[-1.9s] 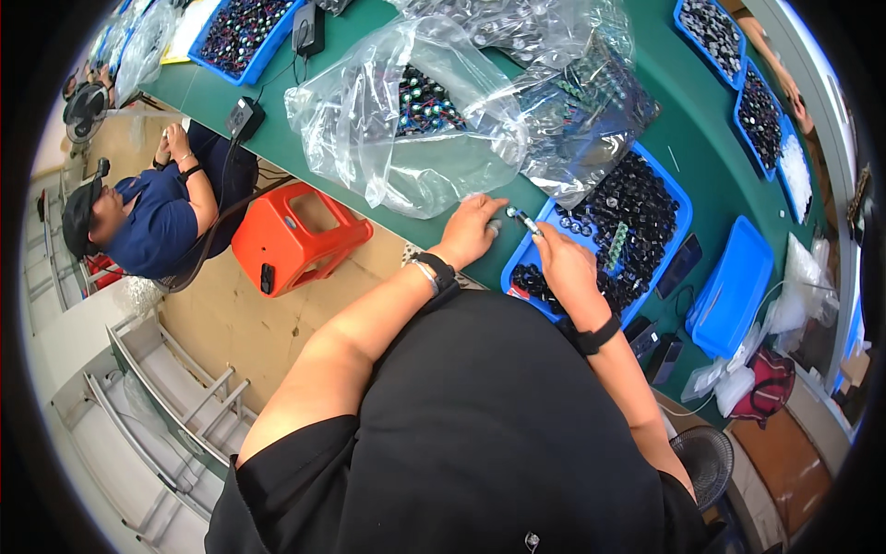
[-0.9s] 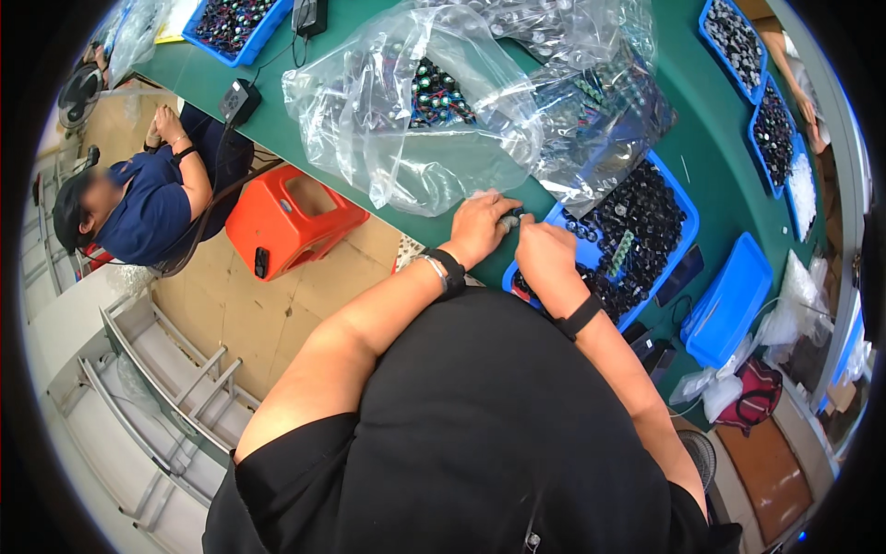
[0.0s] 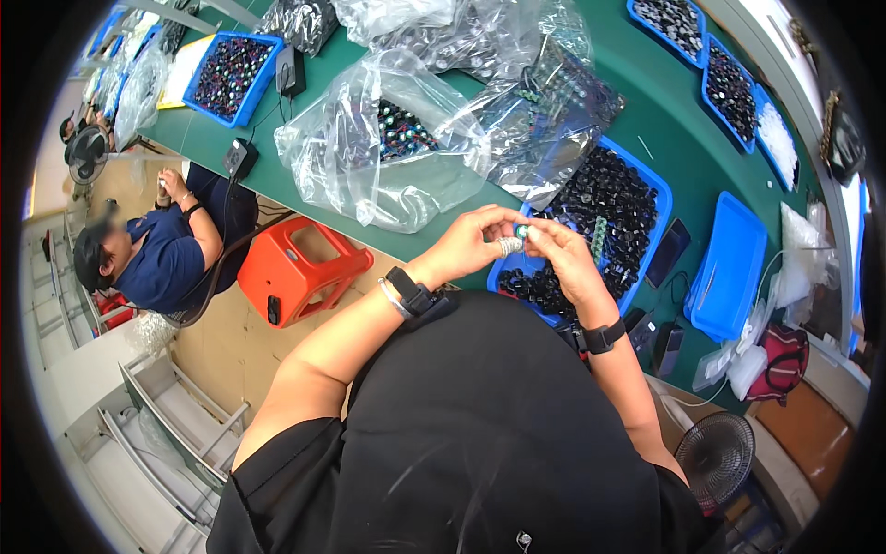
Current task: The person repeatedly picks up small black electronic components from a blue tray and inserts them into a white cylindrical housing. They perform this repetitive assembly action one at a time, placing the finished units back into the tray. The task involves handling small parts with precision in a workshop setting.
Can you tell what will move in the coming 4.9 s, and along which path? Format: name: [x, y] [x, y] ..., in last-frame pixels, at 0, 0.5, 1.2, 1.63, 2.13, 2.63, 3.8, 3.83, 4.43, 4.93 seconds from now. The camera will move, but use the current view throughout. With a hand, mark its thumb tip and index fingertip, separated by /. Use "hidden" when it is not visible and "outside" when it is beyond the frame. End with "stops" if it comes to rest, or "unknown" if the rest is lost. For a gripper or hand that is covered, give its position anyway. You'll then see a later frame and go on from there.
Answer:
green strip of small circuit boards: hidden hidden [599, 229] [605, 230] [628, 224] [580, 241] [571, 246] [570, 246] [562, 251] [578, 244]
small black round cap: [522, 231] [534, 250] [483, 195] hidden hidden hidden hidden hidden hidden hidden
small black round cap: hidden hidden hidden hidden [558, 212] [566, 228] [561, 241] [561, 241] [556, 237] [504, 191]
left hand: [518, 245]/[524, 224] [527, 261]/[544, 242] [481, 207]/[481, 183] [532, 257]/[539, 251] [548, 226]/[560, 204] [562, 243]/[575, 219] [551, 255]/[570, 233] [551, 255]/[570, 233] [554, 241]/[556, 229] [498, 197]/[505, 190]
right hand: [536, 232]/[526, 226] [539, 247]/[529, 246] [597, 237]/[607, 236] [605, 240]/[611, 238] [625, 231]/[625, 222] [587, 241]/[581, 240] [575, 249]/[578, 248] [575, 249]/[578, 248] [562, 260]/[556, 254] [580, 247]/[576, 238]

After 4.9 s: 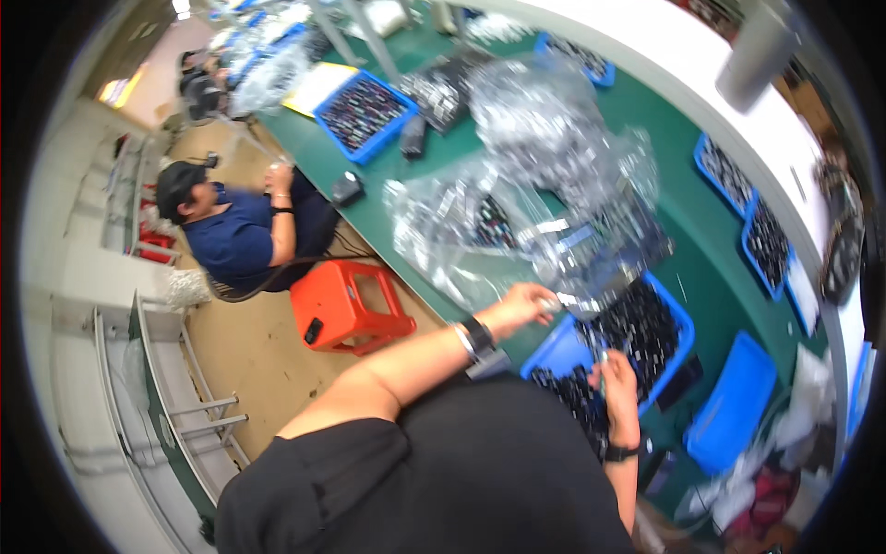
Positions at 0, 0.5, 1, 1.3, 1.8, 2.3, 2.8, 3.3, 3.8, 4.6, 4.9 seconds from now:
thin black-handled metal tool: hidden [586, 338] [559, 328] [550, 330] [547, 327] [547, 323] [587, 337] [596, 341] stops
green strip of small circuit boards: [604, 359] hidden hidden hidden hidden hidden [591, 352] [588, 344] [597, 345] [596, 375] [594, 357]
small black round cap: [556, 301] [543, 327] [541, 322] [544, 322] [544, 322] [543, 321] [550, 318] [570, 342] [525, 279] hidden hidden
left hand: [551, 304]/[557, 300] [541, 330]/[543, 322] [531, 330]/[543, 312] [537, 329]/[547, 314] [537, 329]/[546, 315] [543, 325]/[545, 315] [546, 330]/[554, 314] [563, 354]/[579, 339] [522, 292]/[527, 267] [581, 352]/[582, 346] [585, 357]/[589, 352]
right hand: [605, 362]/[603, 353] [589, 350]/[599, 344] [560, 338]/[567, 327] [555, 340]/[558, 328] [553, 337]/[556, 327] [545, 338]/[546, 329] [591, 350]/[598, 342] [575, 343]/[571, 343] [599, 339]/[590, 339] [603, 367]/[592, 360] [599, 355]/[591, 354]

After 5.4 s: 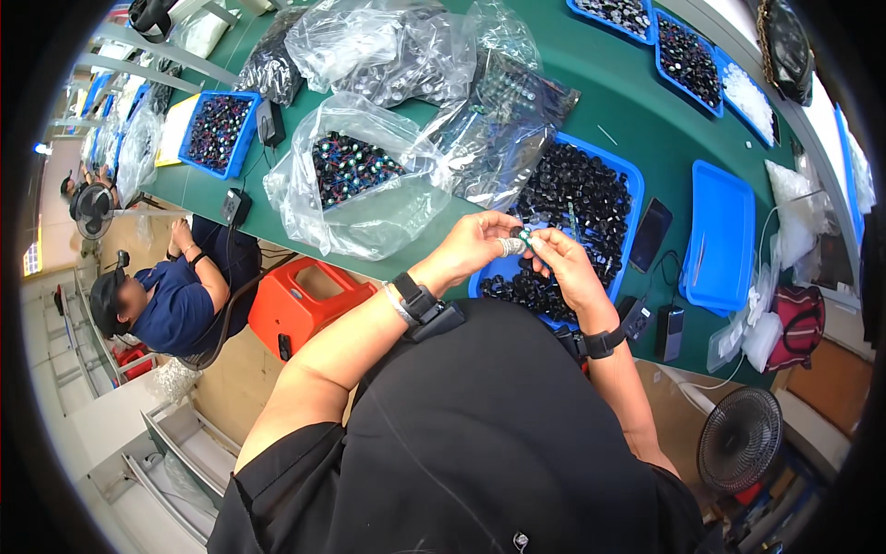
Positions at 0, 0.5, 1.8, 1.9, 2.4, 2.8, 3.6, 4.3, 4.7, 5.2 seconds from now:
green strip of small circuit boards: [529, 242] [530, 243] [524, 250] [527, 250] [546, 252] [566, 257] [541, 249] [534, 242] [532, 247] [532, 239]
small black round cap: [518, 233] [523, 236] [461, 221] [462, 221] [399, 184] hidden hidden hidden hidden hidden
small black round cap: hidden hidden hidden hidden hidden hidden [523, 236] [529, 237] [526, 238] [516, 209]
left hand: [519, 246]/[520, 225] [513, 252]/[526, 227] [470, 218]/[471, 216] [466, 220]/[468, 218] [403, 186]/[401, 178] [505, 258]/[515, 247] [512, 238]/[524, 229] [522, 248]/[528, 227] [519, 242]/[523, 232] [513, 215]/[511, 206]
right hand: [536, 241]/[528, 242] [536, 239]/[532, 241] [522, 253]/[519, 255] [526, 252]/[521, 252] [547, 253]/[543, 251] [567, 253]/[561, 250] [547, 248]/[541, 243] [539, 245]/[538, 241] [532, 250]/[529, 246] [535, 235]/[529, 229]

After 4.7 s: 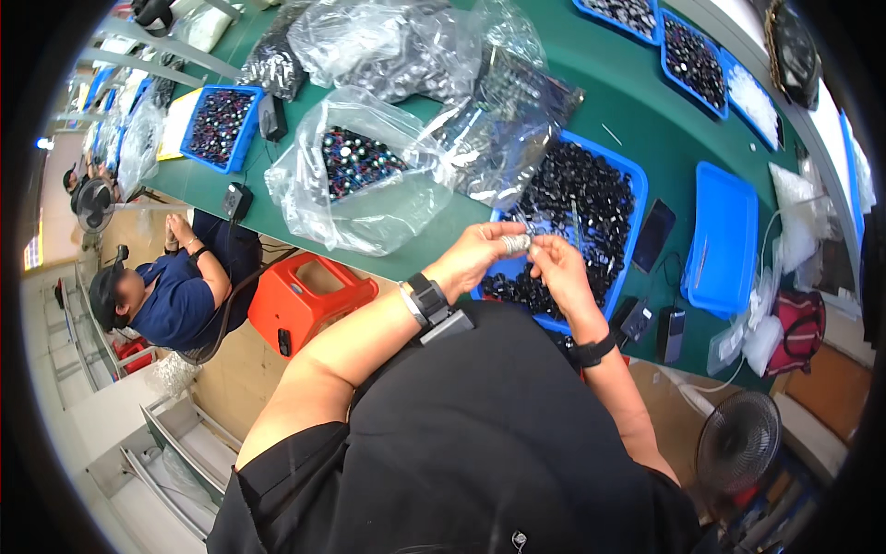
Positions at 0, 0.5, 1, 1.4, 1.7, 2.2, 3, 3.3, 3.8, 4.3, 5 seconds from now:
green strip of small circuit boards: [533, 247] [533, 238] [544, 248] [546, 256] [567, 258] [560, 271] [538, 243] [539, 244] [536, 245] [527, 249] [555, 263]
small black round cap: [527, 237] [518, 208] [475, 216] [376, 172] hidden hidden hidden hidden hidden hidden hidden
small black round cap: hidden hidden hidden hidden hidden hidden [525, 233] [527, 234] [528, 240] [522, 240] [374, 179]
left hand: [520, 241]/[524, 231] [514, 214]/[513, 205] [476, 218]/[479, 213] [378, 177]/[375, 172] [415, 184]/[405, 165] [525, 268]/[535, 259] [522, 249]/[528, 227] [524, 249]/[531, 227] [526, 251]/[532, 232] [515, 243]/[518, 229] [373, 176]/[371, 171]
right hand: [533, 249]/[530, 245] [536, 234]/[530, 228] [549, 241]/[545, 236] [551, 250]/[546, 244] [570, 252]/[565, 244] [561, 267]/[557, 263] [545, 243]/[540, 238] [546, 243]/[542, 237] [538, 247]/[538, 244] [527, 254]/[520, 248] [555, 257]/[550, 253]

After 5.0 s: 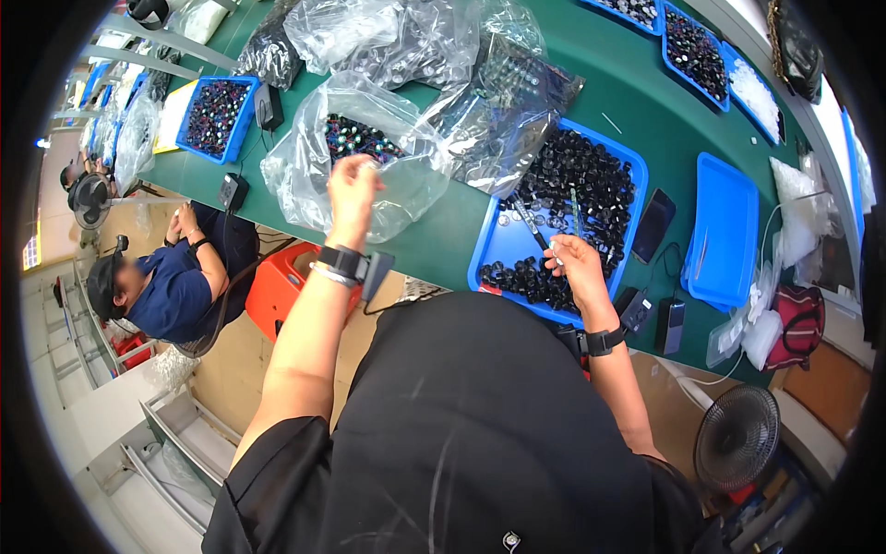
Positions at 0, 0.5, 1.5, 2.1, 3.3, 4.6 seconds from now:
green strip of small circuit boards: [555, 251] [557, 249] [546, 228] [542, 235] [549, 237] [558, 250]
small black round cap: hidden hidden [535, 225] [534, 228] [455, 181] hidden
left hand: [370, 162]/[368, 156] [487, 238]/[496, 221] [534, 240]/[538, 218] [534, 241]/[537, 220] [451, 186]/[453, 178] [533, 248]/[538, 237]

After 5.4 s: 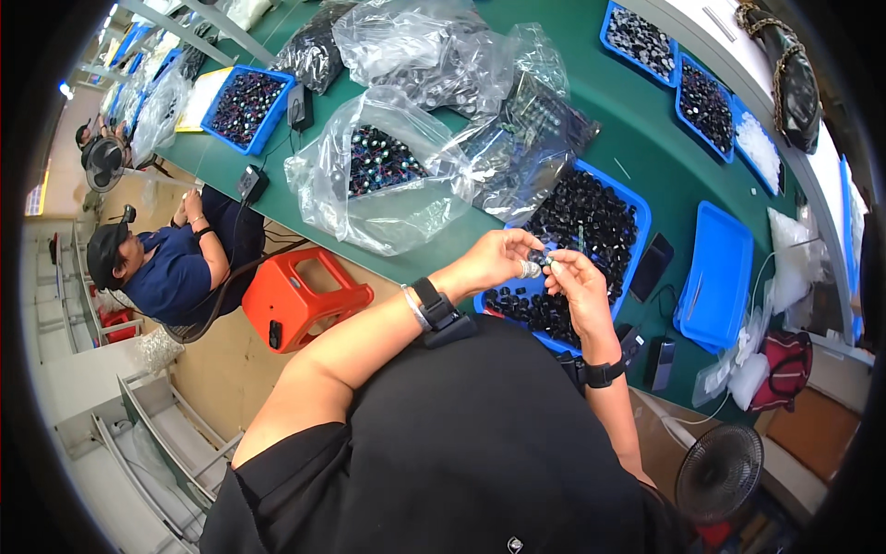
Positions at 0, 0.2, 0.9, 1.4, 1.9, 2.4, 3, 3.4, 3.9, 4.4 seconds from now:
small black round cap: [534, 256] [537, 257] [543, 250] [541, 249] [531, 251] [530, 252] [532, 251] [527, 250] [538, 247] [490, 229]
left hand: [533, 270]/[542, 251] [537, 272]/[543, 252] [543, 261]/[544, 242] [538, 258]/[540, 241] [525, 263]/[532, 244] [519, 261]/[527, 245] [524, 258]/[534, 243] [529, 254]/[531, 247] [533, 257]/[533, 243] [487, 234]/[488, 227]
right hand: [555, 265]/[551, 256] [550, 263]/[549, 257] [549, 259]/[553, 258] [544, 255]/[546, 253] [540, 259]/[541, 259] [536, 263]/[537, 264] [541, 257]/[542, 254] [537, 260]/[537, 260] [544, 253]/[540, 252] [552, 249]/[551, 244]

